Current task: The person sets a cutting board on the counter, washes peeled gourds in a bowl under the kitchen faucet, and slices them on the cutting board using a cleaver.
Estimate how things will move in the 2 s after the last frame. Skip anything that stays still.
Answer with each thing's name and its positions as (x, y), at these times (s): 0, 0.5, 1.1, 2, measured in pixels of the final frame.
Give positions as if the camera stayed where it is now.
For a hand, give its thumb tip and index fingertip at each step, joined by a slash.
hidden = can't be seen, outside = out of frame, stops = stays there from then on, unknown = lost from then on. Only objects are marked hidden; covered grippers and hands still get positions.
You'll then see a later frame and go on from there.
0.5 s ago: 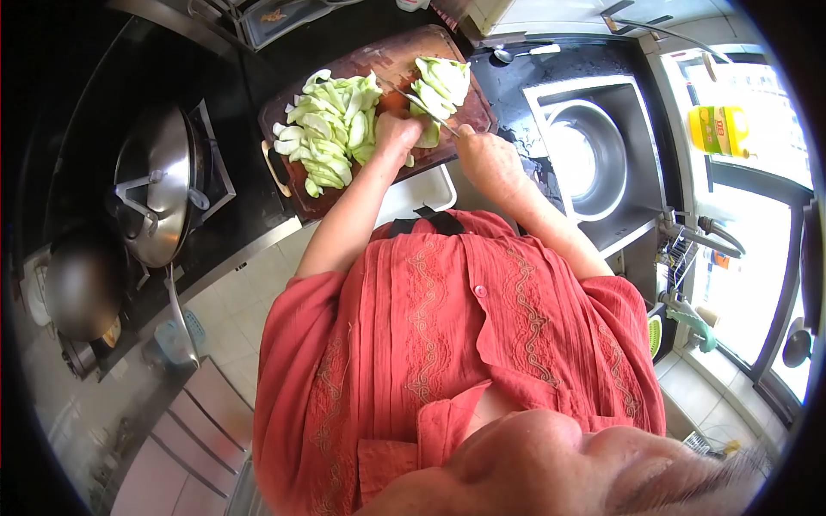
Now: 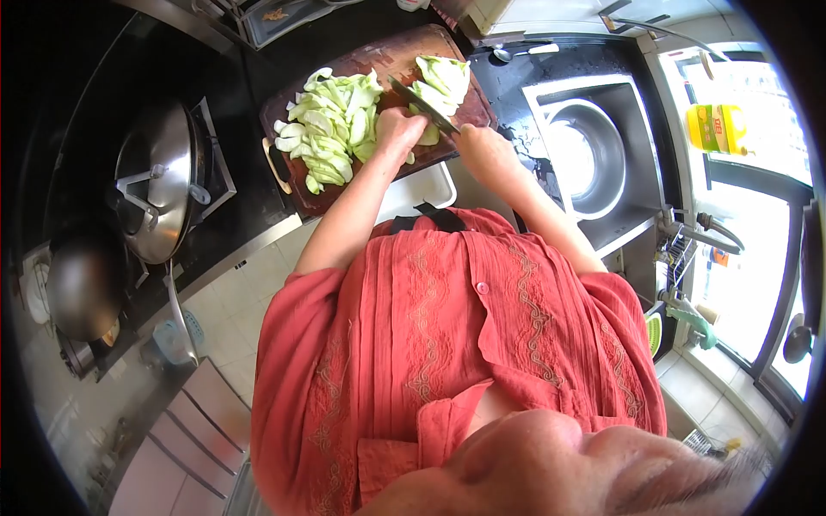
steel cleaver: (421, 104) (429, 100) (434, 83) (423, 94)
red tomato: (394, 103) (394, 101) (409, 138) hidden
right hand: (458, 137)/(469, 142) (460, 128)/(473, 141) (468, 121)/(479, 127) (453, 124)/(463, 134)

